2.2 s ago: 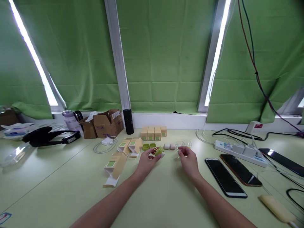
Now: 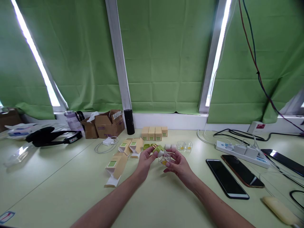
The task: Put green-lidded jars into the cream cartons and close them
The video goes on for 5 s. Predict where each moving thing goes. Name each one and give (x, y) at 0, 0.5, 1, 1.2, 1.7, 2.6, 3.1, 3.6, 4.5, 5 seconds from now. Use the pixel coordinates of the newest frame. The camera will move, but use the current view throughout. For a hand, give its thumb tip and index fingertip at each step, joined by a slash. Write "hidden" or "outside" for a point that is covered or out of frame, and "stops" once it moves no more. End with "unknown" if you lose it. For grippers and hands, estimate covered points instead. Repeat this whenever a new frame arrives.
green jar lid: (159, 150) (161, 153) (161, 154) (162, 156) (162, 156) (165, 155) (165, 153) (167, 153) (165, 157) (165, 160)
clear plastic jar: (165, 160) (164, 160) (165, 161) (165, 161) (164, 162) (165, 159) (166, 157) (171, 154) (169, 160) (169, 163)
left hand: (159, 151)/(160, 147) (162, 155)/(161, 150) (164, 158)/(163, 152) (165, 159)/(164, 153) (165, 160)/(163, 155) (168, 162)/(163, 152) (165, 162)/(162, 150) (165, 159)/(162, 149) (168, 164)/(165, 150) (165, 167)/(168, 155)
right hand: (166, 163)/(167, 152) (165, 163)/(166, 154) (165, 164)/(165, 154) (164, 166)/(165, 153) (162, 165)/(164, 153) (166, 158)/(168, 151) (169, 155)/(168, 149) (175, 152)/(170, 151) (173, 155)/(172, 147) (180, 148)/(177, 148)

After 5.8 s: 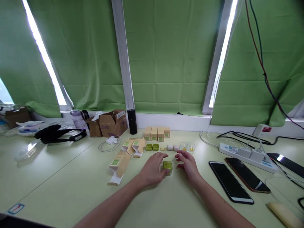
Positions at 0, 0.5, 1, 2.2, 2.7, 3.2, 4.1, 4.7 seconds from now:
cream carton with green label: (119, 165) (119, 165) (128, 162) (176, 144) (173, 153) (169, 158) (163, 146) (167, 150)
left hand: (168, 170)/(169, 157) (136, 151)/(132, 143) (125, 166)/(127, 153) (169, 154)/(168, 139) (163, 155)/(168, 146) (160, 159)/(165, 161) (159, 147)/(152, 138) (164, 149)/(157, 143)
right hand: (178, 153)/(178, 152) (177, 153)/(177, 153) (178, 153)/(177, 152) (177, 152)/(177, 143) (175, 159)/(177, 145) (176, 156)/(178, 150) (177, 154)/(178, 146) (176, 158)/(170, 149)

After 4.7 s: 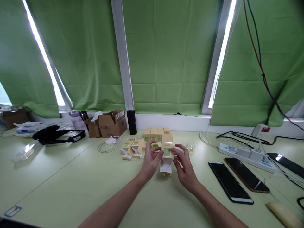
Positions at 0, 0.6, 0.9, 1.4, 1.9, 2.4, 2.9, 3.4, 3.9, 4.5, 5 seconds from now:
left hand: (164, 150)/(156, 143) (167, 158)/(166, 147) (167, 157)/(165, 147) (167, 155)/(165, 148) (166, 156)/(165, 147) (168, 157)/(166, 148) (168, 157)/(166, 147) (174, 171)/(168, 143) (171, 162)/(167, 144) (167, 157)/(164, 146) (167, 157)/(163, 146)
right hand: (176, 158)/(170, 150) (177, 155)/(173, 147) (176, 157)/(173, 147) (174, 159)/(172, 148) (173, 159)/(172, 148) (173, 157)/(172, 148) (173, 156)/(172, 148) (176, 154)/(175, 145) (175, 156)/(174, 146) (176, 157)/(172, 147) (175, 159)/(171, 148)

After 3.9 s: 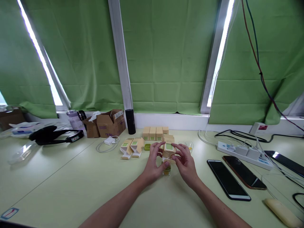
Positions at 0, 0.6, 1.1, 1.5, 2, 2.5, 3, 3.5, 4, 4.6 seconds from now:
cream carton with green label: (169, 148) (167, 148) (166, 147) (166, 148) (166, 148) (167, 148) (167, 148) (167, 148) (166, 146) (159, 146)
left hand: (170, 161)/(166, 144) (166, 156)/(162, 145) (165, 156)/(162, 146) (165, 156)/(162, 146) (166, 155)/(162, 146) (167, 158)/(164, 145) (167, 157)/(165, 146) (166, 156)/(164, 147) (166, 156)/(164, 145) (161, 152)/(154, 142)
right hand: (174, 155)/(172, 145) (174, 156)/(170, 146) (173, 157)/(170, 147) (172, 159)/(170, 147) (171, 160)/(169, 148) (171, 157)/(170, 146) (171, 157)/(170, 147) (171, 156)/(170, 147) (171, 156)/(169, 147) (168, 167)/(168, 148)

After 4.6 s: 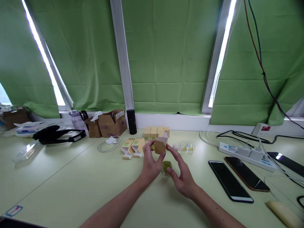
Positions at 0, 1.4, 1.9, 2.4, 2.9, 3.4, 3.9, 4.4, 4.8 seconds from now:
green jar lid: (167, 165) (175, 157) (175, 157) (176, 157) (181, 146) (176, 149) (171, 155) (168, 160) (168, 161)
clear plastic jar: (166, 172) (174, 163) (174, 163) (175, 163) (177, 147) (172, 151) (168, 159) (167, 164) hidden
cream carton with green label: (161, 146) (165, 159) (165, 159) (166, 162) (166, 164) (167, 166) stops
left hand: (163, 152)/(156, 142) (161, 158)/(158, 148) (161, 152)/(164, 150) (158, 157)/(162, 146) (159, 158)/(163, 147) (160, 160)/(165, 149) stops
right hand: (170, 167)/(170, 148) (177, 161)/(176, 154) (178, 162)/(176, 154) (178, 162)/(176, 154) (182, 149)/(185, 142) (177, 155)/(178, 145) (174, 162)/(171, 153) (172, 165)/(169, 159) (172, 158)/(169, 160)

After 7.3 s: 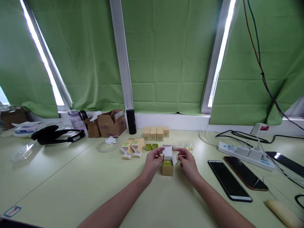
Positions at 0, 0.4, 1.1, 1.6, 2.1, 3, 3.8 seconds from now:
left hand: (164, 158)/(164, 149) (165, 161)/(164, 150) (165, 161)/(164, 151) (166, 161)/(164, 151) (166, 161)/(164, 151) (165, 161)/(162, 150) (165, 160)/(165, 159)
right hand: (177, 155)/(177, 151) (178, 158)/(176, 151) (176, 159)/(175, 151) (171, 157)/(173, 151) (170, 159)/(172, 152) stops

